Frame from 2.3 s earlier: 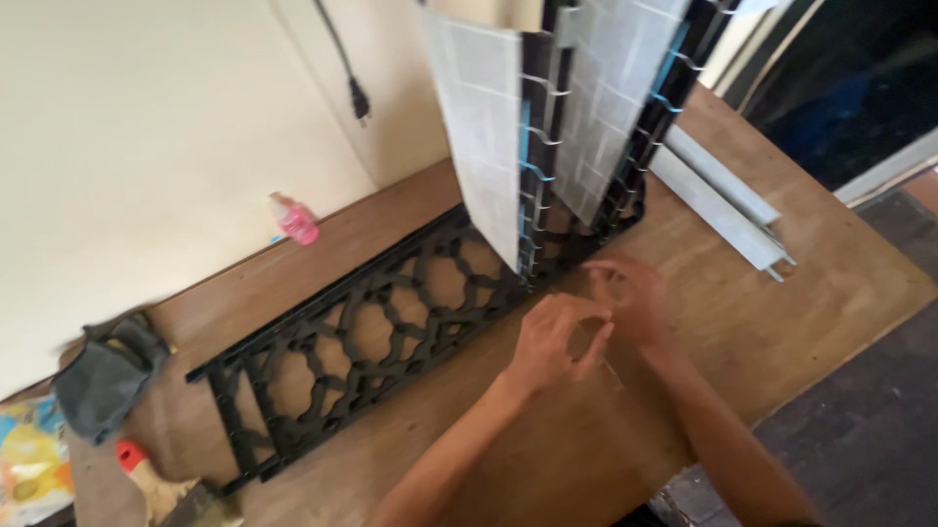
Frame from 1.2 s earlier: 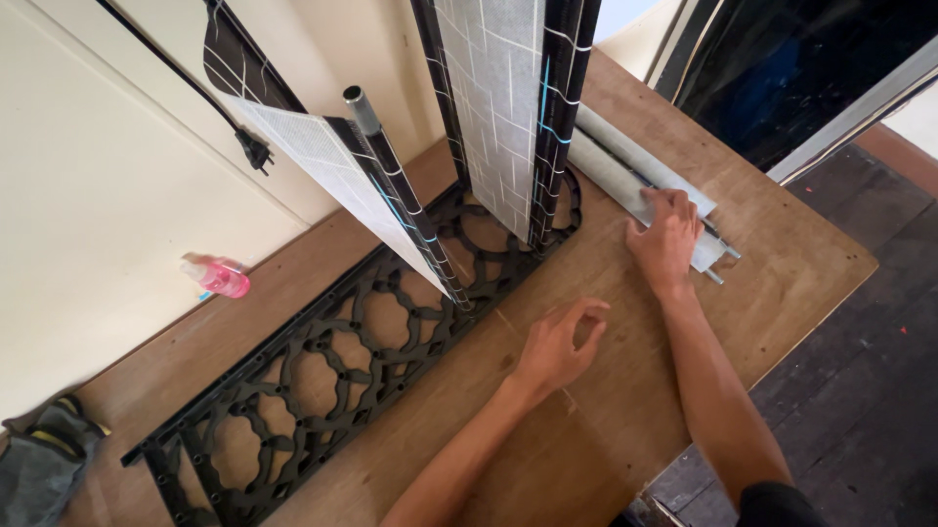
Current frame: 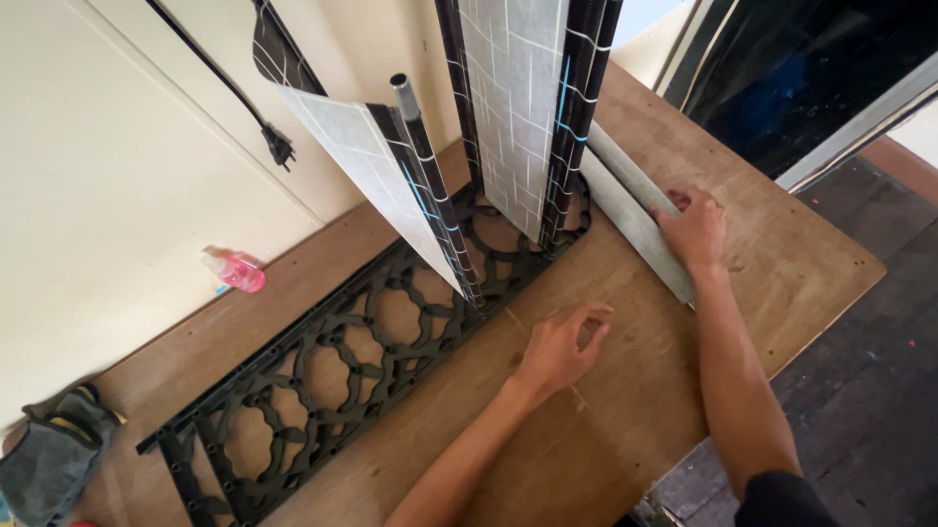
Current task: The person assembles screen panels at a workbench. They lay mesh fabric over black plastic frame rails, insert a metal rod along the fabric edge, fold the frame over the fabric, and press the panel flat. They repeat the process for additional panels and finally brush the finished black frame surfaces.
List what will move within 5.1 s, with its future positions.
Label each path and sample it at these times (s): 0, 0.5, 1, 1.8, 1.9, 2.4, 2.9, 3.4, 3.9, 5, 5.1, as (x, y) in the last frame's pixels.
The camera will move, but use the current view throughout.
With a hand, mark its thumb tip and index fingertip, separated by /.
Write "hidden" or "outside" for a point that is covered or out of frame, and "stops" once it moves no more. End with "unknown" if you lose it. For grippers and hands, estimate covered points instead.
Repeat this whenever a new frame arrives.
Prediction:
black and grey fabric panel with two metal rods: (627, 220) (627, 220) (641, 188) (630, 227) (624, 257) (493, 459) outside (324, 372) (347, 382) (326, 393) (315, 401)
black and grey fabric panel with two metal rods: (633, 179) (638, 156) (654, 137) (664, 144) (632, 235) stops
left hand: (604, 329)/(606, 309) (631, 295)/(611, 257) (671, 215)/(648, 214) (629, 263)/(604, 230) (623, 286)/(598, 248) (499, 483)/(490, 428) outside/(364, 526) (383, 373)/(361, 348) (374, 370)/(383, 348) (321, 387)/(278, 373) (326, 386)/(270, 371)
right hand: (654, 206)/(672, 195) (665, 202)/(679, 196) (674, 203)/(685, 199) (674, 203)/(699, 188) (672, 203)/(701, 184) (604, 284)/(614, 281) (498, 391)/(499, 388) (388, 340)/(386, 322) (413, 337)/(407, 323) (415, 341)/(410, 295) (405, 347)/(395, 301)

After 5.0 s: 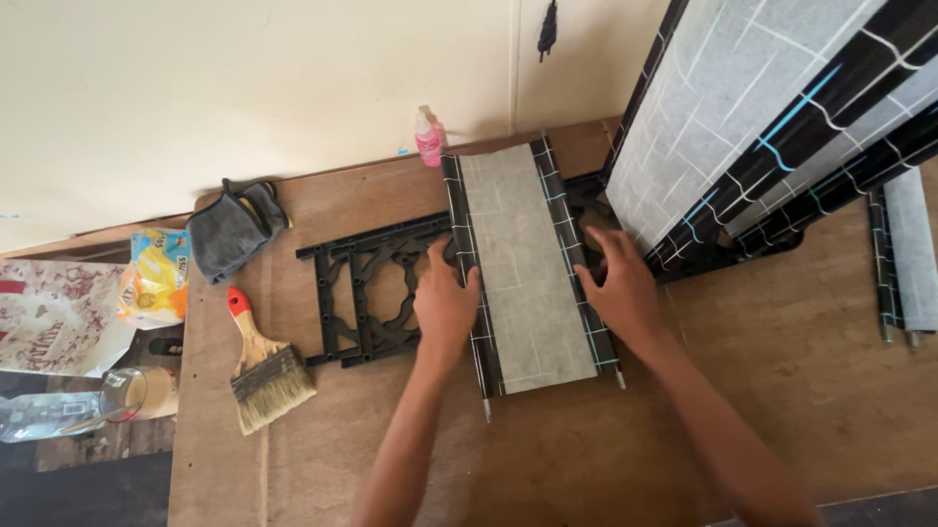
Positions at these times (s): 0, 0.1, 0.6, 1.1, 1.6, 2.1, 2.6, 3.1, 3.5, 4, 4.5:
black and grey fabric panel with two metal rods: (525, 271) (522, 271) (524, 267) (525, 266) (539, 271) (521, 242) (527, 241) (533, 261) stops
left hand: (474, 274)/(444, 245) (480, 274)/(442, 240) (489, 270)/(477, 236) (481, 266)/(458, 229) (487, 255)/(472, 228) (480, 251)/(460, 229) (466, 250)/(475, 254) (488, 275)/(458, 251) (479, 267)/(468, 233) (477, 270)/(466, 235) (535, 293)/(517, 247)
right hand: (576, 270)/(592, 226) (569, 270)/(584, 224) (510, 312)/(513, 251) (558, 239)/(570, 197) (494, 266)/(503, 239) (523, 230)/(510, 212) (577, 218)/(566, 204) (578, 251)/(591, 216) (498, 314)/(489, 266) (536, 256)/(550, 206) (567, 242)/(580, 199)

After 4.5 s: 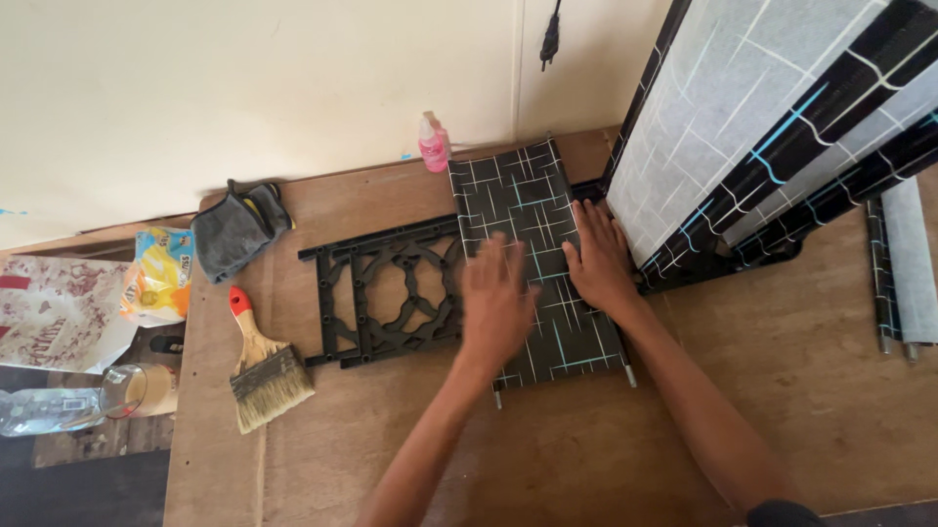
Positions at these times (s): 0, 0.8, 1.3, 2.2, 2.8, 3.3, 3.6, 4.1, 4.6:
black and grey fabric panel with two metal rods: (531, 263) (532, 264) (536, 265) (586, 249) (586, 250) (579, 252) (584, 250) (614, 246) (650, 220)
left hand: (534, 294)/(516, 249) (540, 321)/(499, 267) (553, 266)/(529, 219) (536, 262)/(505, 224) (532, 246)/(518, 246) (529, 244)/(516, 243) (531, 240)/(518, 238) (623, 229)/(608, 222) (576, 202)/(549, 181)
right hand: (567, 244)/(579, 201) (567, 245)/(577, 202) (568, 245)/(579, 201) (623, 227)/(632, 182) (618, 228)/(629, 183) (615, 224)/(632, 184) (614, 225)/(631, 182) (612, 205)/(616, 219) (667, 187)/(659, 206)

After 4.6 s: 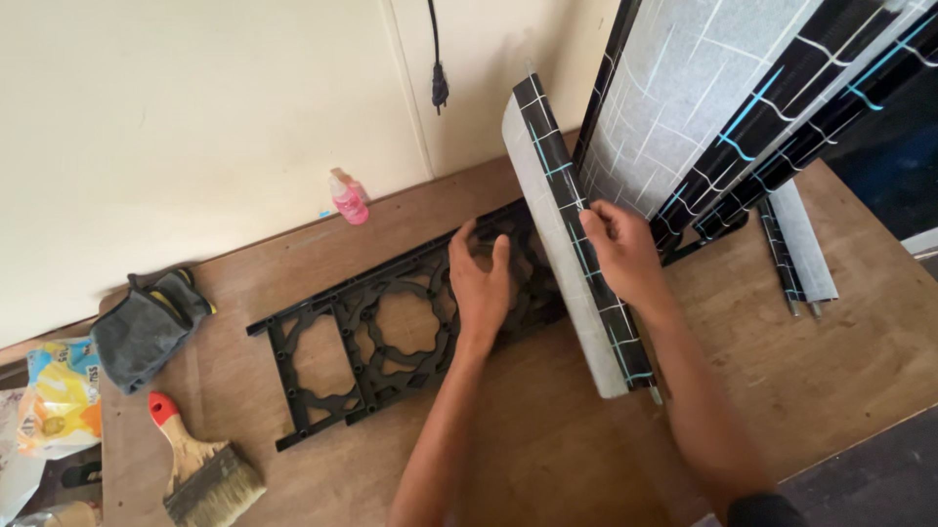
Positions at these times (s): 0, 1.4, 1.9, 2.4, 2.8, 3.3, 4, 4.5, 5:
black and grey fabric panel with two metal rods: (575, 246) (538, 243) (528, 182) (529, 158) (517, 162) (510, 169) (500, 183) (499, 181) (505, 178)
left hand: (504, 240)/(475, 223) (477, 258)/(478, 249) (464, 239)/(453, 211) (446, 234)/(436, 204) (436, 232)/(425, 205) (434, 234)/(422, 206) (424, 231)/(411, 202) (452, 209)/(441, 184) (459, 238)/(450, 233)
right hand: (583, 214)/(581, 231) (602, 209)/(603, 227) (601, 217)/(608, 216) (615, 209)/(630, 212) (592, 218)/(601, 226) (588, 230)/(596, 236) (559, 273)/(568, 262) (548, 319)/(554, 307) (547, 320)/(551, 307)

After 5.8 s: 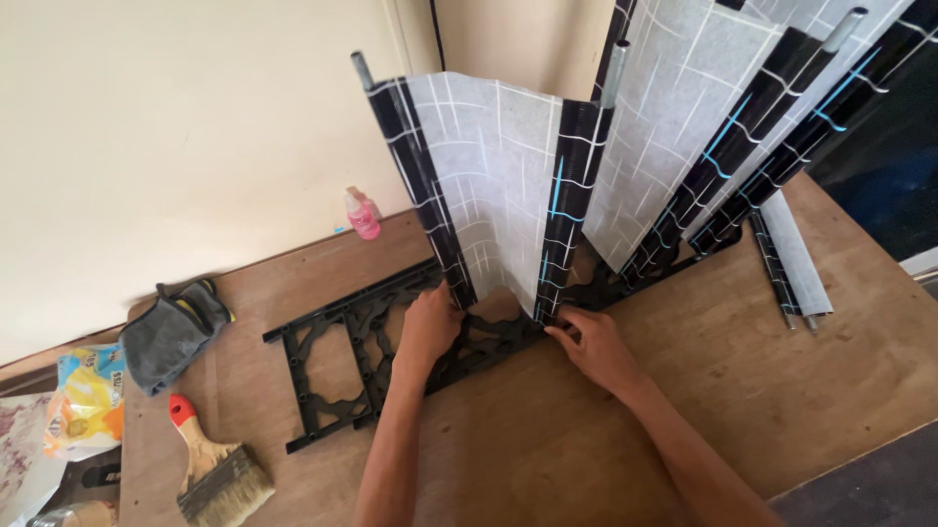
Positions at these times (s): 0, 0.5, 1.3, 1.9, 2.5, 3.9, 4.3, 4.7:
black and grey fabric panel with two metal rods: (495, 202) (568, 195) (551, 174) (584, 169) (572, 172) (573, 182) (532, 184) (566, 181)
left hand: (458, 311)/(453, 295) (460, 256)/(457, 247) (477, 235)/(476, 224) (494, 237)/(494, 226) (494, 243)/(491, 232) stops
right hand: (547, 330)/(554, 317) (548, 332)/(559, 326) (550, 311)/(562, 308) (561, 308)/(575, 304) (559, 316)/(570, 314) (556, 329)/(568, 324) stops

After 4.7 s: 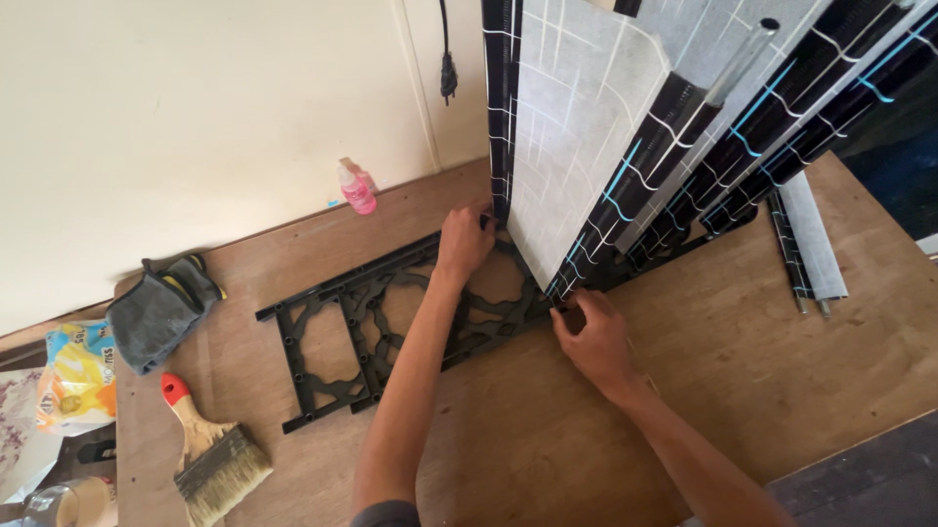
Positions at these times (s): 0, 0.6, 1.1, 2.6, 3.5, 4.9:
black and grey fabric panel with two metal rods: (572, 154) (563, 159) (560, 161) (565, 164) (579, 164) (552, 164)
left hand: (491, 221)/(495, 207) (494, 222)/(492, 209) (540, 177)/(468, 109) (652, 96)/(661, 25) (658, 103)/(666, 44) (522, 306)/(514, 296)

